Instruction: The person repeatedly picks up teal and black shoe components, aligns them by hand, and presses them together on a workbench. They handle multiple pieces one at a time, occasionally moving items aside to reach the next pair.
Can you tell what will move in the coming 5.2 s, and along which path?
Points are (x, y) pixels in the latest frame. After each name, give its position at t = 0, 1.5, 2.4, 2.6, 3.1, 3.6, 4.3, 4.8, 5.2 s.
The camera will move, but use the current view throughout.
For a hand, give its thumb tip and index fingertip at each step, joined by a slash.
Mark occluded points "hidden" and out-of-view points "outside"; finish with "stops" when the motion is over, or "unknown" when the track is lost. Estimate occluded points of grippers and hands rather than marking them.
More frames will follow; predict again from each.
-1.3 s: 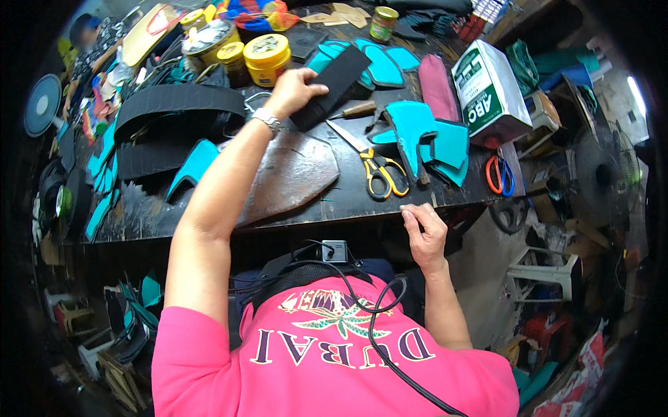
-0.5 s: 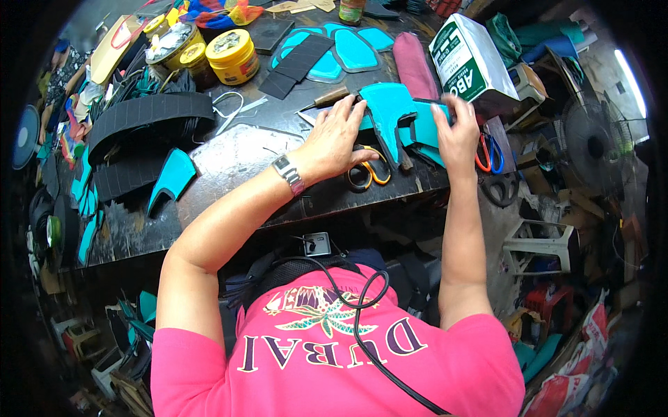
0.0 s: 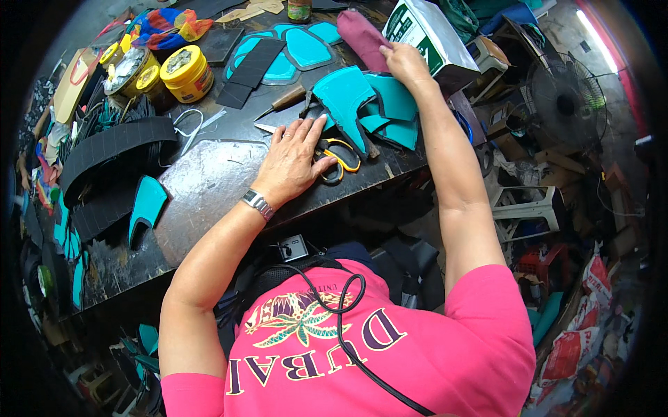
pink fabric pouch: (365, 40) (461, 119) (451, 125) stops
teal shoe piece with pointed tip: (343, 96) (343, 96) (343, 96) (343, 96) (344, 101) (350, 100) (225, 91) (173, 169) (171, 166)
left hand: (332, 160)/(321, 116) (321, 139)/(313, 108) (272, 115)/(268, 102) (281, 106)/(273, 95) (340, 113)/(328, 90) (341, 108)/(335, 85) (206, 136)/(201, 103) (149, 181)/(149, 158) (368, 123)/(342, 104)
right hand: (379, 48)/(385, 50) (461, 106)/(480, 93) (439, 43)/(457, 31) (405, 70)/(408, 63) (376, 150)/(374, 99) (382, 133)/(370, 99) (327, 99)/(293, 75) (318, 84)/(320, 52) (416, 36)/(447, 17)

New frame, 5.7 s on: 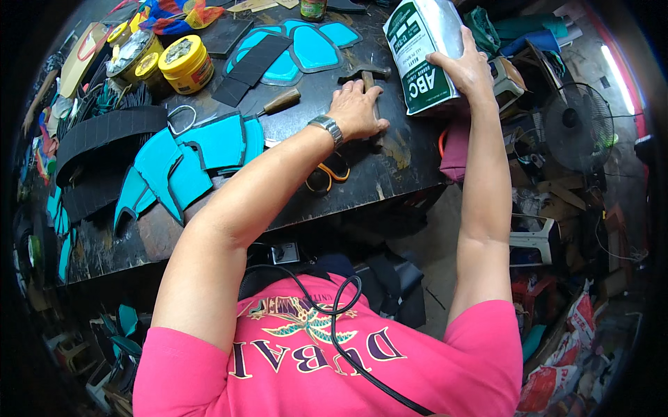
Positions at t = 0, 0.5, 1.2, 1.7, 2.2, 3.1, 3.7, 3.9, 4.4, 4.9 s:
green and white ABC glue tin: (428, 56) (401, 66) (424, 89) (422, 83) (422, 82) (423, 87) (410, 71) stops
wooden-handled hammer: (369, 94) (356, 80) hidden hidden hidden hidden (346, 84) stops
teal shoe piece with black edging: (221, 143) (221, 143) (221, 143) (221, 143) (221, 143) (221, 143) (221, 143) (221, 143) (230, 131) (215, 133)
teal shoe piece with black edging: (190, 177) (190, 177) (190, 177) (190, 177) (190, 177) (190, 177) (190, 177) (190, 177) (204, 166) (204, 179)
left hand: (385, 125)/(377, 90) (346, 90)/(349, 76) (456, 85)/(456, 47) (447, 107)/(442, 64) (449, 105)/(442, 61) (439, 98)/(432, 60) (164, 147)/(164, 125) (156, 200)/(150, 187) (171, 180)/(140, 164) (177, 196)/(146, 171)
right hand: (430, 57)/(465, 26) (404, 73)/(447, 32) (466, 132)/(479, 123) (423, 129)/(430, 132) (420, 128)/(436, 130) (419, 165)/(433, 152) (368, 161)/(364, 149) (272, 170)/(275, 142) (239, 151)/(243, 103) (228, 143)/(241, 106)

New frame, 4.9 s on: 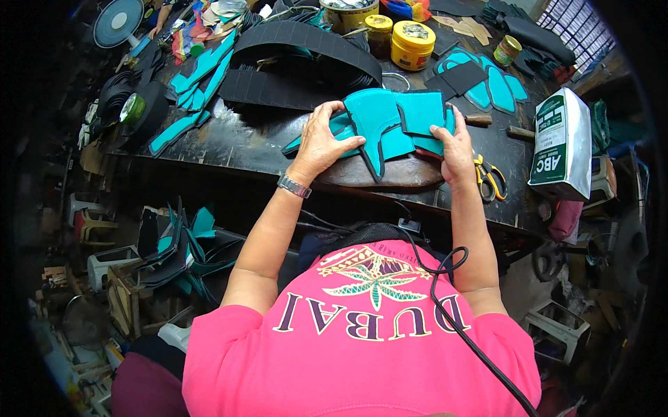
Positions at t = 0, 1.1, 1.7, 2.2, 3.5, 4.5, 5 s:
yellow and black scissors: (482, 170) (482, 170) (500, 161) (505, 175) stops
teal shoe piece with pointed tip: (372, 115) (286, 93) (318, 118) stops
teal shoe piece with black edging: (435, 141) (356, 122) (356, 122) (356, 122) (399, 155) (416, 156) (415, 155)
teal shoe piece with black edging: (421, 113) (364, 108) stops
teal shoe piece with black edging: (396, 142) (311, 116) (311, 116) hidden hidden hidden hidden
left hand: (362, 142)/(338, 105) (282, 115)/(264, 103) (340, 174)/(333, 147) (338, 161)/(336, 140) (403, 144)/(409, 120) (416, 145)/(411, 132) (416, 144)/(411, 131)
right hand: (432, 126)/(445, 105) (427, 189)/(409, 181) (501, 161)/(504, 141) (415, 228)/(404, 211) (535, 190)/(538, 188) (437, 144)/(425, 130) (445, 196)/(431, 179)

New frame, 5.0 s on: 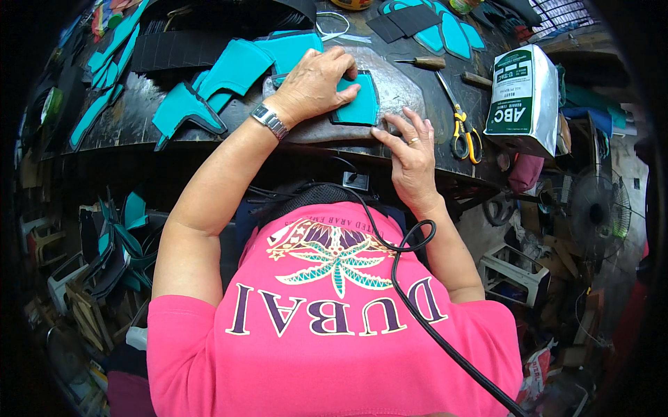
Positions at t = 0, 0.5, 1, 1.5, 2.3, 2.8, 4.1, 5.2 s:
left hand: (357, 88)/(351, 74) (357, 89)/(351, 74) (353, 86)/(349, 72) (349, 79)/(359, 69) (356, 93)/(363, 70) (355, 93)/(362, 70) (357, 93)/(363, 70) (360, 93)/(362, 60)
right hand: (393, 145)/(377, 126) (358, 96)/(366, 67) (367, 167)/(377, 137) (494, 139)/(495, 137) (488, 137)/(485, 141) (499, 145)/(505, 159) (380, 149)/(374, 119) (382, 130)/(381, 98)

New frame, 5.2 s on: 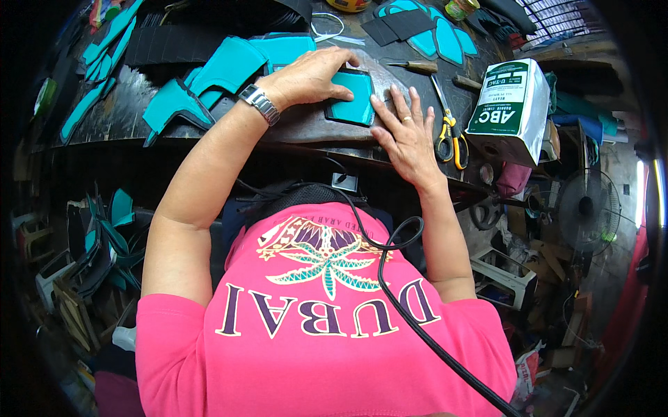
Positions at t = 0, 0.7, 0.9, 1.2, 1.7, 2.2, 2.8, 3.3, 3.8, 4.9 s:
wooden-handled awl: (420, 67) (417, 63) (427, 84) stops
teal shoe piece with black edging: (351, 98) (351, 98) (366, 77) (399, 38) (398, 53) stops
teal shoe piece with black edging: (288, 50) (288, 50) (288, 50) (288, 50) (288, 50) (298, 51) (360, 77) (367, 98) (354, 99) (349, 99)
left hand: (351, 94)/(355, 62) (349, 94)/(347, 70) (363, 65)/(357, 49) (397, 19)/(394, 12) (341, 47)/(348, 19) (273, 88)/(285, 32) (307, 102)/(339, 49) (338, 129)/(346, 85) (343, 125)/(350, 90) (346, 125)/(351, 88)
right hand: (371, 132)/(372, 100) (427, 73)/(418, 43) (423, 88)/(445, 59) (417, 103)/(450, 82) (422, 103)/(450, 80) (429, 132)/(440, 116) (476, 143)/(472, 140) (491, 153)/(485, 150) (398, 117)/(393, 103) (382, 132)/(380, 108)

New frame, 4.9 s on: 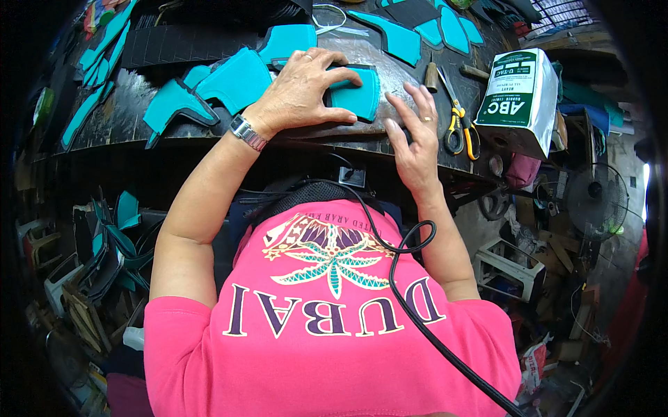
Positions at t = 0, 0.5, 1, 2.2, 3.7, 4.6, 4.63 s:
teal shoe piece with black edging: (355, 93) (353, 94) (355, 91) (380, 70) (393, 38) stops
teal shoe piece with black edging: (290, 42) (290, 42) (290, 42) hidden (338, 37) (349, 87) (350, 88)
left hand: (352, 118)/(357, 80) (353, 118)/(357, 80) (348, 113)/(355, 80) (376, 54)/(376, 42) (308, 54)/(328, 32) (345, 112)/(341, 75) (345, 113)/(340, 76)
right hand: (390, 125)/(387, 100) (366, 104)/(375, 74) (361, 157)/(363, 125) (440, 97)/(445, 83) (491, 146)/(497, 141) (488, 143)/(478, 133) (483, 141)/(474, 130)

